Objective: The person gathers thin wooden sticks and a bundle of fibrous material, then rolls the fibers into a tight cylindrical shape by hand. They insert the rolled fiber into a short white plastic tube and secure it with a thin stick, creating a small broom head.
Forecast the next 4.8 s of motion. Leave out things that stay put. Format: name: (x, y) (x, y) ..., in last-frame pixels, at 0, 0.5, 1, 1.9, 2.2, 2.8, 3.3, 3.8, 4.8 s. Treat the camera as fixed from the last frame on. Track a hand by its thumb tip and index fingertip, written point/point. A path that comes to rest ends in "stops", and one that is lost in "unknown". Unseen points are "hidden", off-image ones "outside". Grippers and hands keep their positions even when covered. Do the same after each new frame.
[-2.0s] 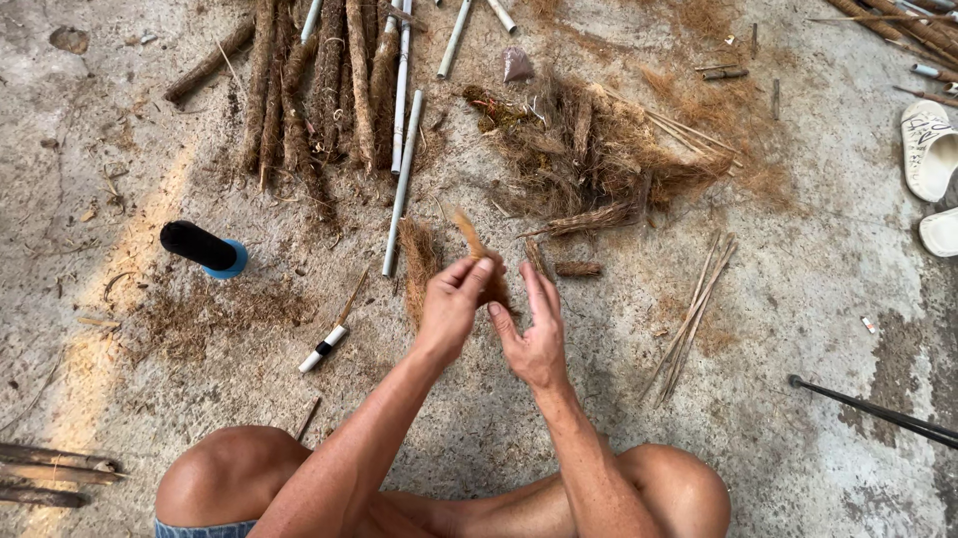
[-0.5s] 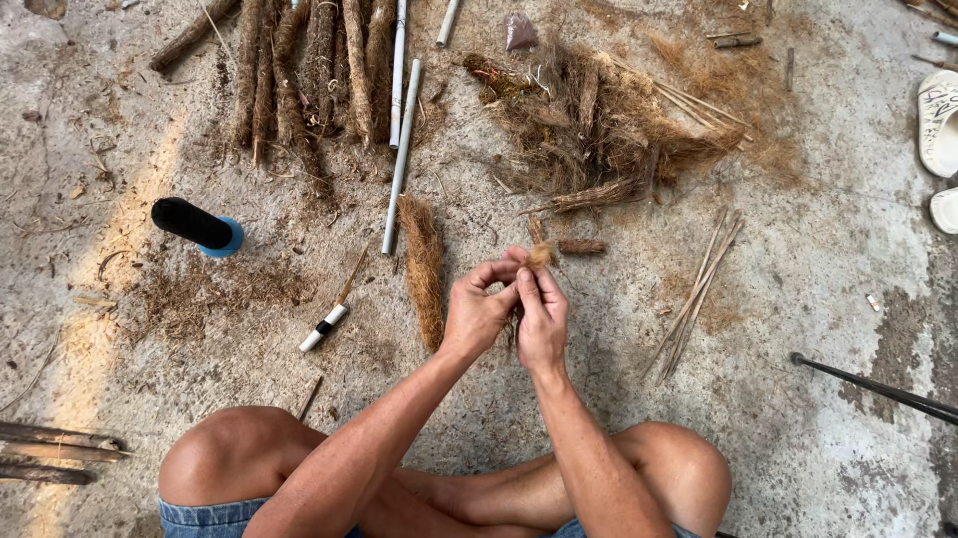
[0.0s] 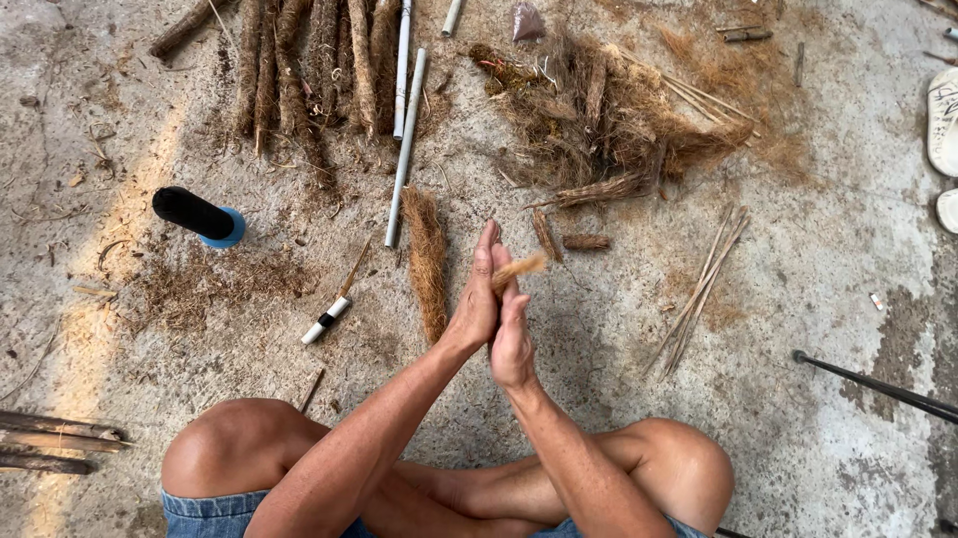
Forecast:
small rolled bundle of brown fiber: (507, 275) (499, 247) (433, 233) (515, 258) (481, 281) (571, 295) (506, 269) (593, 307) (550, 302)
left hand: (481, 252)/(488, 221) (504, 262)/(521, 260) (413, 204)/(436, 200) (502, 249)/(517, 219) (468, 234)/(468, 203) (559, 317)/(566, 296) (475, 240)/(468, 211) (574, 331)/(581, 295) (572, 327)/(577, 274)
right hand: (524, 299)/(507, 254) (532, 276)/(529, 240) (473, 295)/(466, 312) (509, 274)/(507, 252) (499, 303)/(483, 267) (630, 272)/(602, 234) (507, 283)/(493, 268) (652, 279)/(639, 233) (643, 280)/(613, 241)

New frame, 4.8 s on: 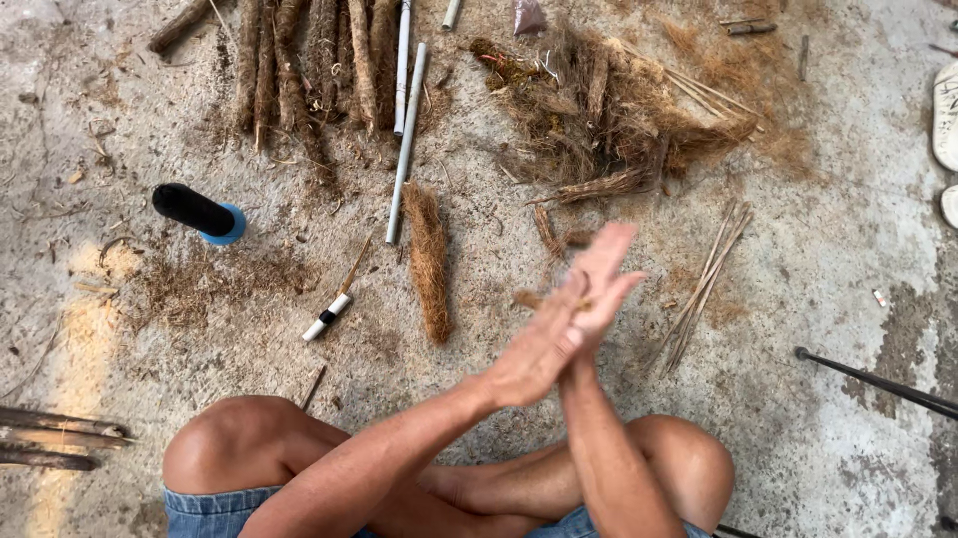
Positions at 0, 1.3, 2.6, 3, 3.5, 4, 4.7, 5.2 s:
small rolled bundle of brown fiber: (551, 303) (576, 301) (575, 283) (547, 261) (564, 287) (535, 273) (587, 299) (517, 273)
left hand: (573, 328)/(578, 275) (561, 328)/(565, 293) (556, 317)/(563, 302) (516, 277)/(513, 253) (547, 317)/(558, 282) (528, 282)/(531, 266) (568, 332)/(576, 300) (516, 280)/(518, 262)
right hand: (644, 281)/(614, 242) (634, 283)/(627, 235) (617, 276)/(601, 245) (542, 266)/(534, 246) (617, 279)/(602, 233) (564, 265)/(547, 238) (635, 284)/(624, 236) (520, 270)/(516, 252)

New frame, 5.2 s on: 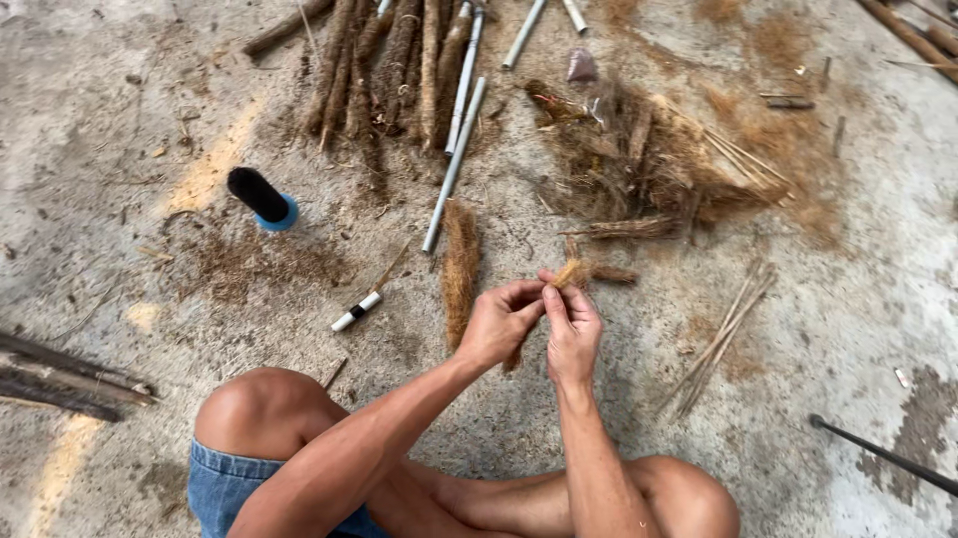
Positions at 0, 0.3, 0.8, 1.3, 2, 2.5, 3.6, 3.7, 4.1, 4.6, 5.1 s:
small rolled bundle of brown fiber: (548, 296) (556, 301) (564, 295) (571, 302) (599, 309) (660, 348) (646, 316) (645, 319) (633, 321) (633, 323) (632, 366)
thin wooden stick: hidden hidden hidden hidden (212, 300) (575, 340) (598, 331) (599, 330) (606, 338) (606, 338) (609, 326)
left hand: (547, 302)/(549, 286) (447, 279)/(438, 249) (195, 384)/(178, 370) (192, 420)/(182, 406) (225, 313)/(224, 291) (555, 357)/(561, 345) (596, 345)/(604, 330) (597, 345)/(603, 329) (604, 354)/(612, 335) (603, 355)/(612, 338) (605, 342)/(618, 324)
right hand: (551, 293)/(549, 276) (576, 289)/(574, 274) (600, 284)/(595, 271) (614, 284)/(609, 273) (621, 297)/(617, 277) (673, 339)/(677, 319) (643, 347)/(671, 315) (643, 350)/(670, 328) (635, 354)/(653, 342) (633, 355)/(640, 340) (656, 352)/(665, 324)

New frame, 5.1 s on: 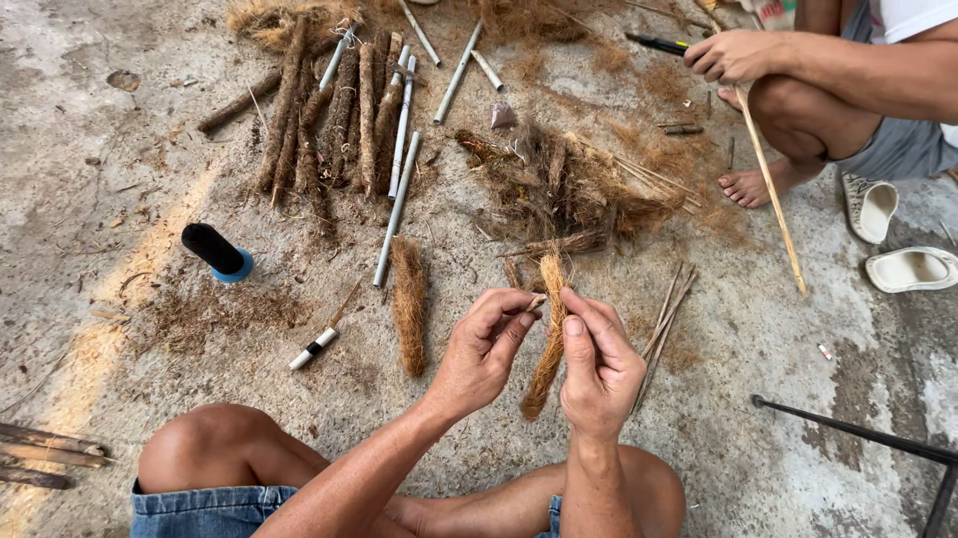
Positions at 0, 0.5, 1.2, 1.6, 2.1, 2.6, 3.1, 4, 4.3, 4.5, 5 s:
small rolled bundle of brown fiber: (552, 336) (534, 318) (522, 329) (520, 324) (508, 295) (512, 298) (509, 294) (520, 299) (535, 298) (525, 300) (538, 306)
left hand: (529, 321)/(538, 304) (521, 323)/(532, 307) (513, 334)/(527, 323) (487, 341)/(520, 313) (521, 307)/(530, 289) (529, 317)/(530, 286) (527, 315)/(525, 274) (526, 315)/(526, 289) (527, 315)/(529, 293) (530, 318)/(525, 290) (528, 323)/(517, 308)
right hand: (571, 322)/(573, 296) (541, 320)/(547, 293) (516, 342)/(529, 309) (500, 345)/(528, 320) (533, 311)/(534, 290) (538, 311)/(539, 292) (534, 311)/(533, 291) (540, 309)/(544, 296) (540, 310)/(548, 296) (543, 313)/(556, 297) (550, 323)/(560, 311)

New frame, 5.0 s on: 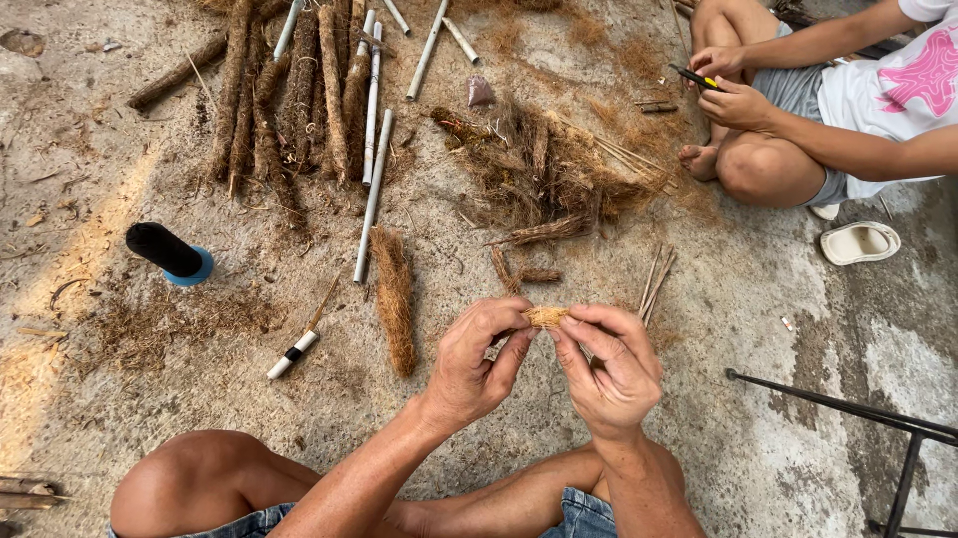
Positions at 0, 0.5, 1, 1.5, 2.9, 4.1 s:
small rolled bundle of brown fiber: (542, 317) (541, 323) (557, 331) (548, 325) (546, 332) (549, 337)
left hand: (530, 334)/(522, 320) (528, 337)/(527, 330) (524, 341)/(551, 316) (514, 343)/(547, 323) (526, 352)/(547, 334) (533, 345)/(543, 318)
right hand: (554, 334)/(567, 322) (548, 343)/(558, 335) (573, 336)/(585, 312) (570, 326)/(567, 312) (582, 328)/(582, 319) (562, 335)/(557, 321)

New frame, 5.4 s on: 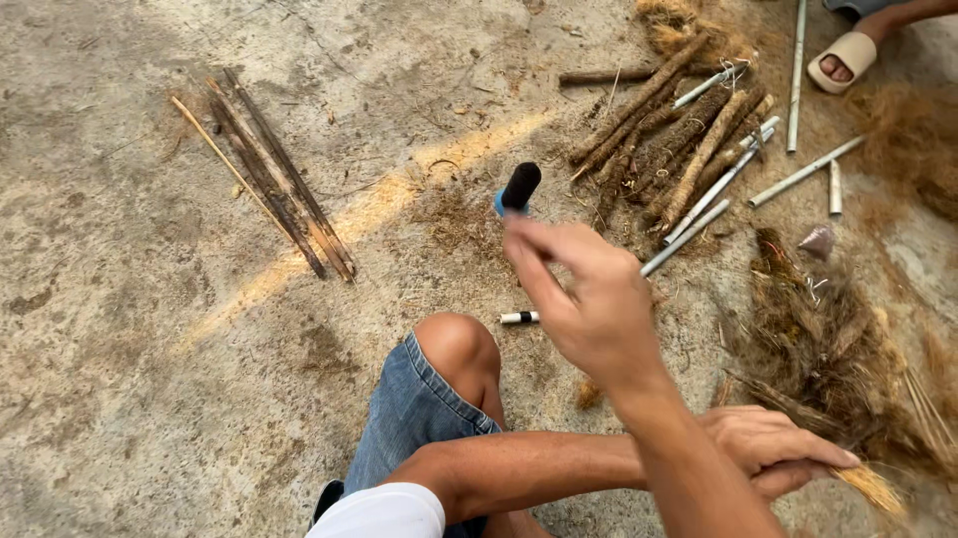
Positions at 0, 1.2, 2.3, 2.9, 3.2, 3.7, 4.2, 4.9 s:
small rolled bundle of brown fiber: (856, 478) (872, 481) (878, 527) (874, 534) (870, 525) (866, 516) (868, 521) (854, 502)
left hand: (817, 482)/(842, 463) (841, 486)/(881, 465) (859, 523)/(884, 524) (858, 520)/(883, 525) (845, 511)/(856, 506) (843, 499)/(861, 498) (839, 505)/(863, 508) (831, 507)/(852, 501)
right hand: (515, 251)/(508, 229) (877, 504)/(907, 496) (857, 532)/(887, 537) (858, 537)/outside (849, 531)/outside outside (869, 537)/(902, 525) (859, 514)/(885, 504)

